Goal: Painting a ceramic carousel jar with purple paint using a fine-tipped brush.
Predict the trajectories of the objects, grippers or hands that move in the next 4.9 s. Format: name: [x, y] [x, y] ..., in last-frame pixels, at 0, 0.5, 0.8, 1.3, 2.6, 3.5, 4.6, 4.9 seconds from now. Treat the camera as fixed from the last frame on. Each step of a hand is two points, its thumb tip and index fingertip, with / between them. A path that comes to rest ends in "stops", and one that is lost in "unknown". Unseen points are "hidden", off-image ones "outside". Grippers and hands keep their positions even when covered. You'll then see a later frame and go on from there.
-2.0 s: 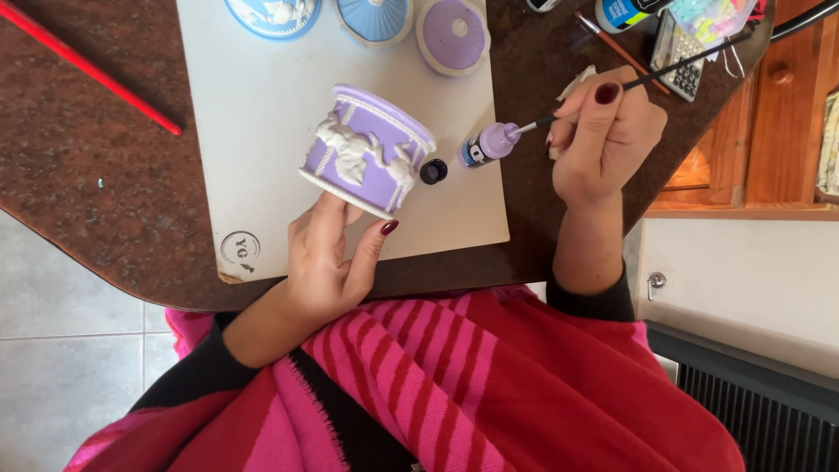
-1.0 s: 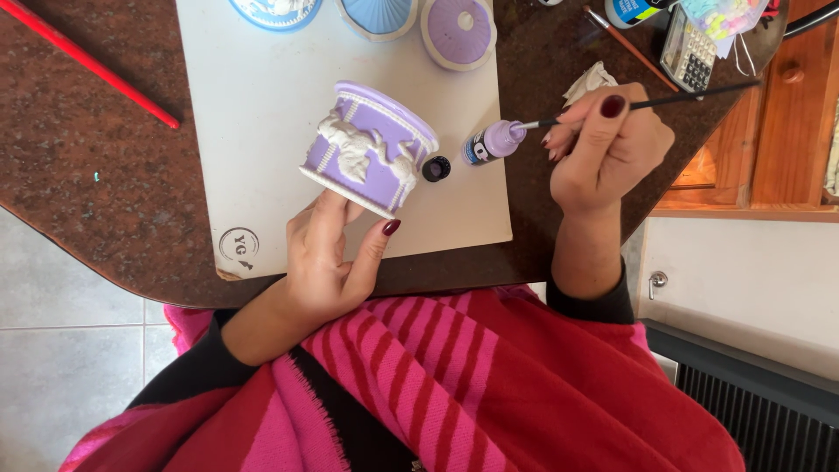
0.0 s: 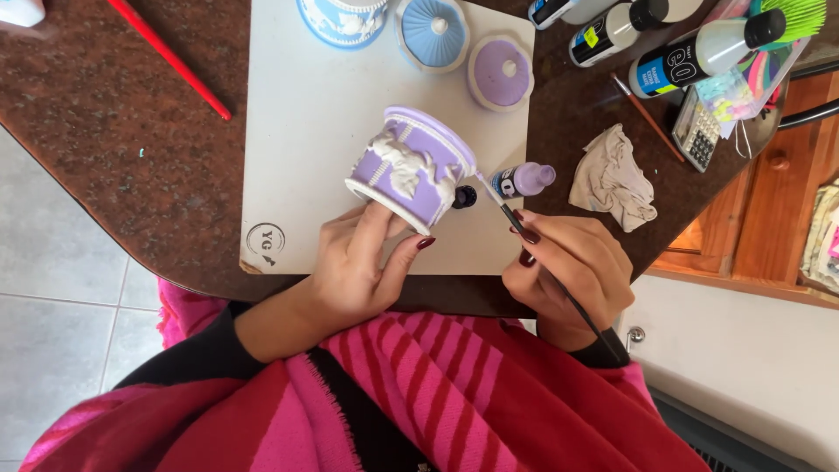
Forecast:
black fine-tipped paintbrush: [548, 269] [534, 260] [535, 262] [535, 257] [533, 250] [685, 199] [671, 152] [687, 162]
left hand: [420, 236]/[405, 185] [422, 235]/[412, 191] [420, 233]/[410, 193] [420, 233]/[412, 191] [424, 234]/[415, 194] [397, 235]/[391, 162] [407, 232]/[400, 161] [408, 234]/[402, 164]
right hand: [534, 228]/[537, 228] [516, 222]/[516, 214] [513, 220]/[515, 211] [515, 220]/[517, 208] [512, 212]/[517, 204] [715, 208]/[689, 189] [654, 148]/[615, 163] [704, 156]/[669, 155]

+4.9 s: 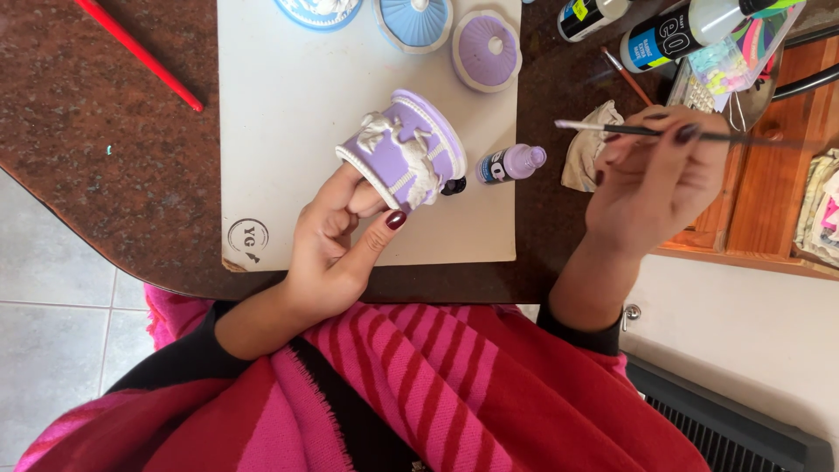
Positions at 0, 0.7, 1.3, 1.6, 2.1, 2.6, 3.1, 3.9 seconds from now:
purple and white ceramic carousel jar: [402, 151] [403, 155] [403, 158] [405, 157] [406, 155] [407, 154] [406, 154] [442, 66]
black fine-tipped paintbrush: [682, 134] [571, 208] [574, 209] [585, 214] [572, 217] [575, 226] [589, 229] [754, 41]
left hand: [395, 220]/[385, 148] [405, 229]/[392, 162] [406, 231]/[393, 163] [405, 231]/[385, 164] [401, 230]/[386, 154] [400, 228]/[387, 156] [395, 228]/[382, 153] [414, 47]/[438, 18]
right hand: [700, 127]/[664, 128] [535, 184]/[541, 175] [546, 181]/[549, 179] [545, 185]/[550, 182] [538, 189]/[540, 185] [540, 194]/[545, 195] [545, 197]/[546, 195] [696, 66]/[675, 66]

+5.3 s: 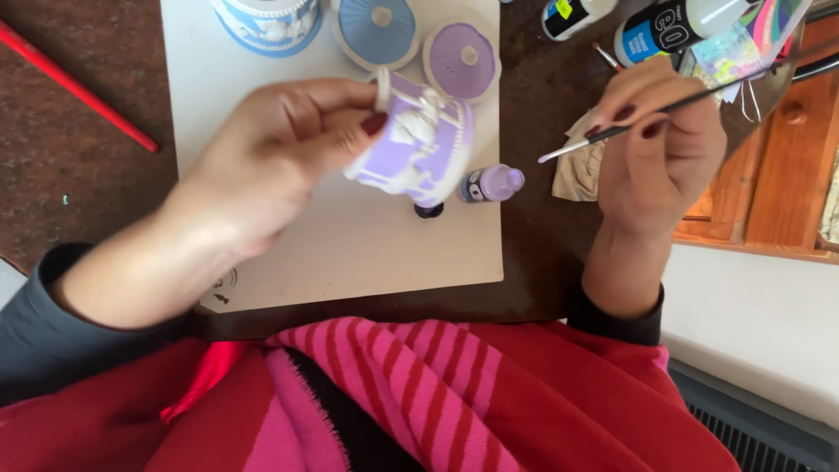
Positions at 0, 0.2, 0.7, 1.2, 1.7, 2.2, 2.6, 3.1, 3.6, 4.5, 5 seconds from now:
purple and white ceramic carousel jar: [414, 138] [419, 157] [400, 158] [384, 158] stops
black fine-tipped paintbrush: [682, 104] [649, 159] [587, 280] [568, 285] [545, 311] [548, 312] [548, 311] [511, 328] [513, 329] [508, 324] [539, 302]
left hand: [372, 136]/[400, 110] [379, 173]/[418, 136] [377, 200]/[408, 147] [371, 208]/[394, 151] [371, 208]/[392, 149] [369, 207]/[395, 149] [371, 208]/[398, 145] [369, 206]/[395, 137] [372, 204]/[393, 133] [370, 206]/[391, 135] [374, 210]/[391, 142]
right hand: [637, 123]/[619, 121] [619, 161]/[606, 156] [510, 245]/[538, 223] [489, 251]/[518, 231] [479, 264]/[498, 252] [484, 253]/[504, 242] [481, 254]/[498, 244] [460, 277]/[475, 264] [461, 271]/[478, 263] [461, 270]/[477, 259] [486, 247]/[504, 242]

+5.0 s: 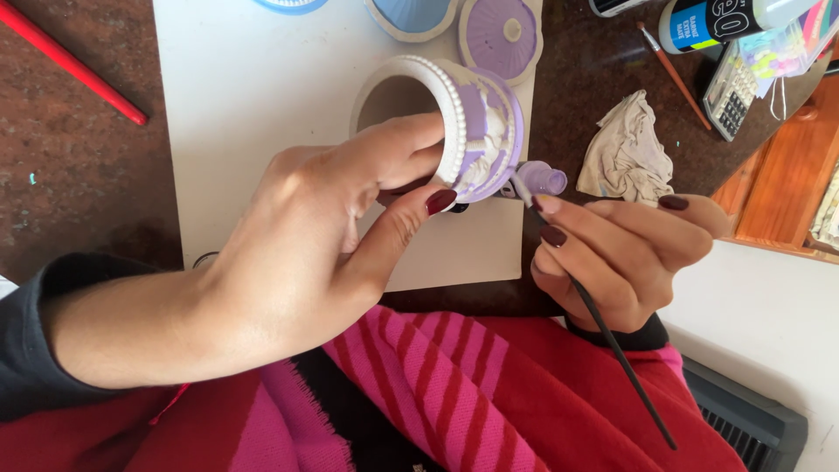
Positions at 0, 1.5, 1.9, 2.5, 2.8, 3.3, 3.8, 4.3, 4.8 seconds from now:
purple and white ceramic carousel jar: [442, 131] [438, 135] [438, 129] [456, 111] [461, 108] [462, 93] [453, 77] [453, 80] [436, 77]
black fine-tipped paintbrush: [594, 311] [616, 256] [579, 293] [531, 322] [567, 325] [731, 163] [730, 123] [746, 138] [577, 237]
left hand: [425, 198]/[463, 118] [417, 208]/[459, 134] [421, 196]/[460, 120] [427, 174]/[450, 76] [433, 173]/[452, 73] [396, 120]/[427, 54] [404, 124]/[432, 49] [410, 125]/[436, 58] [387, 131]/[425, 66]
right hand: [536, 243]/[558, 239] [552, 197]/[573, 187] [521, 237]/[544, 221] [485, 270]/[504, 257] [514, 262]/[532, 251] [689, 160]/[672, 151] [639, 144]/[626, 138] [727, 140]/[710, 133] [571, 211]/[565, 192]

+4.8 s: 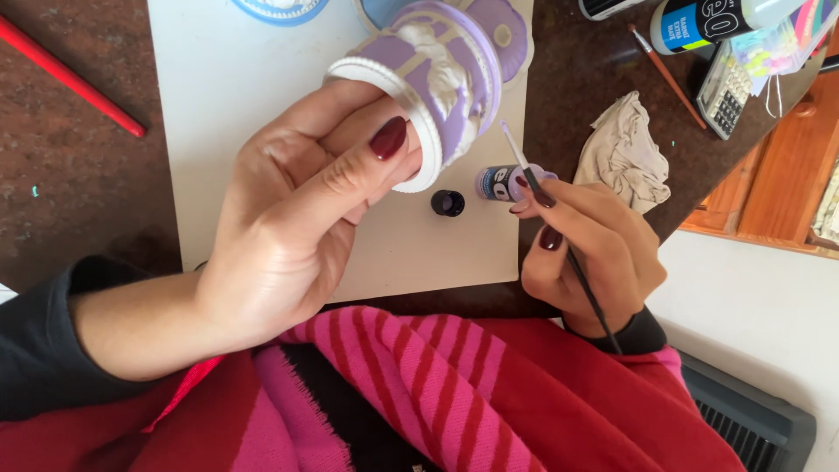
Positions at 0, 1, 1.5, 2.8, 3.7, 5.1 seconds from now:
purple and white ceramic carousel jar: [419, 92] [429, 112] [432, 104] [436, 100] [439, 115] [439, 119]
black fine-tipped paintbrush: [562, 239] [560, 233] [560, 252] [597, 273] [596, 253] [583, 281]
left hand: [375, 142]/[411, 81] [407, 189]/[428, 132] [398, 181]/[420, 116] [384, 129]/[414, 93] [371, 119]/[415, 88] [363, 100]/[412, 103]
right hand: [557, 214]/[548, 196] [554, 202]/[547, 183] [546, 222]/[541, 203] [575, 241]/[576, 224] [578, 238]/[587, 220] [564, 257]/[562, 235]

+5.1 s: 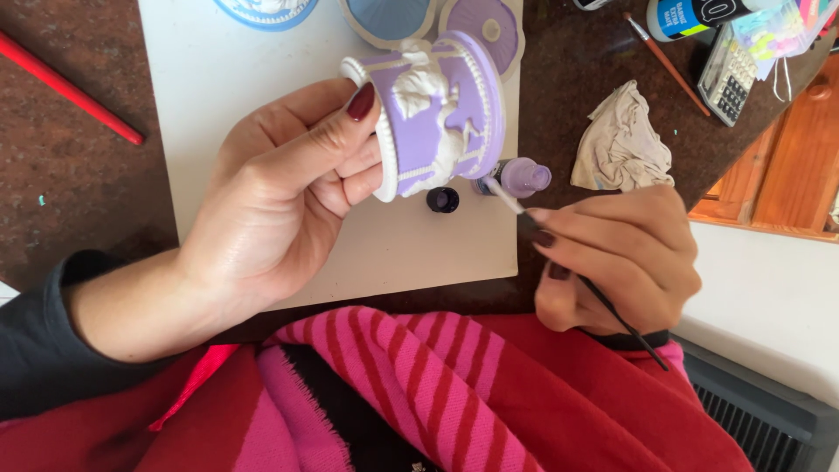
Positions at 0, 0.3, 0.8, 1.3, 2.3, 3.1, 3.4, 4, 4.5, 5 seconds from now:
purple and white ceramic carousel jar: [426, 115] [428, 114] [414, 107] [417, 115] [452, 165] [454, 169] [457, 173] [456, 180] [464, 179] [473, 179]
black fine-tipped paintbrush: [577, 275] [573, 276] [699, 151] [686, 135] [674, 150] [673, 150] [675, 144] [664, 122] [657, 111] [668, 96]
left hand: [348, 98]/[400, 101] [350, 98]/[398, 108] [372, 116]/[396, 86] [377, 124]/[399, 94] [400, 162]/[425, 151] [406, 178]/[433, 156] [408, 188]/[436, 164] [406, 190]/[437, 166] [409, 199]/[436, 164] [417, 215]/[450, 167]
right hand: [558, 251]/[555, 229] [549, 248]/[549, 229] [681, 160]/[651, 149] [633, 142]/[608, 142] [675, 163]/[634, 149] [675, 163]/[633, 152] [687, 158]/[643, 151] [663, 131]/[627, 140] [655, 107]/[631, 129] [671, 91]/[636, 114]

